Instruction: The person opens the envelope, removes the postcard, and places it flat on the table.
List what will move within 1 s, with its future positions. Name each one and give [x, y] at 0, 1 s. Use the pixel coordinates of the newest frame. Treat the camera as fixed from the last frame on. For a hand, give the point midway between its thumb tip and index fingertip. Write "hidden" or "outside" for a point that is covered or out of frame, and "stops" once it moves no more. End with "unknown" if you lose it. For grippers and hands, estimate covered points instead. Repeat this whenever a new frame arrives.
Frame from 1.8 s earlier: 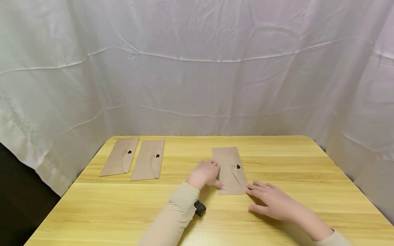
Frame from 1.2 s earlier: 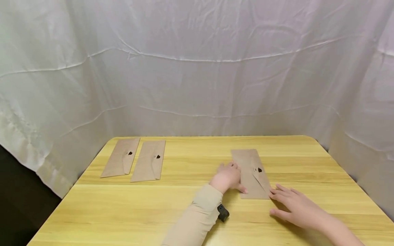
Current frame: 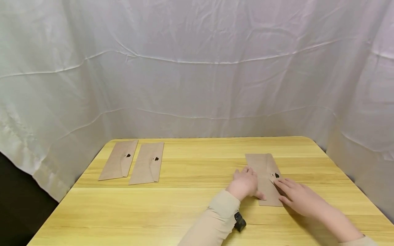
right hand: [276, 189] [274, 181]

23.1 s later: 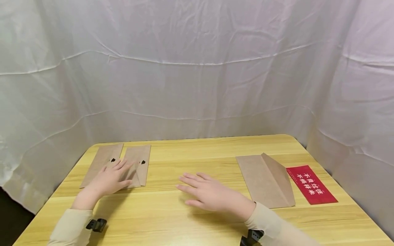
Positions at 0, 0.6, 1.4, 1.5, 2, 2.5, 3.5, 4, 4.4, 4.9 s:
brown kraft envelope: [135, 165] [135, 165] [137, 166] [138, 166] [141, 167] [147, 170] [161, 178] [169, 181] [174, 182] [179, 184]
left hand: [135, 171] [130, 179] [133, 181] [134, 181] [135, 182] [139, 184] [154, 190] [161, 194] unknown
right hand: [182, 194] [164, 192] [149, 191] [148, 191] [149, 193] [156, 199] [173, 211] [183, 215] [189, 217] [195, 219]

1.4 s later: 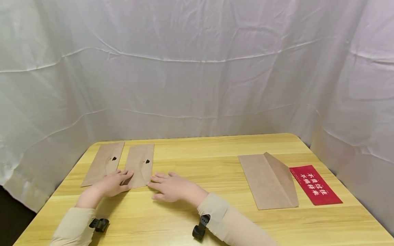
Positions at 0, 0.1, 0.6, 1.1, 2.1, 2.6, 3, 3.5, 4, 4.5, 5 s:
brown kraft envelope: [138, 165] [139, 165] [142, 167] [148, 170] [162, 177] [170, 181] [175, 182] [181, 184] [186, 185] stops
left hand: [134, 180] [135, 180] [137, 182] [141, 184] [155, 190] [163, 193] unknown
right hand: [150, 191] [149, 191] [150, 193] [157, 199] [174, 211] [185, 215] [190, 217] [196, 219] [203, 221] [205, 221] [201, 218]

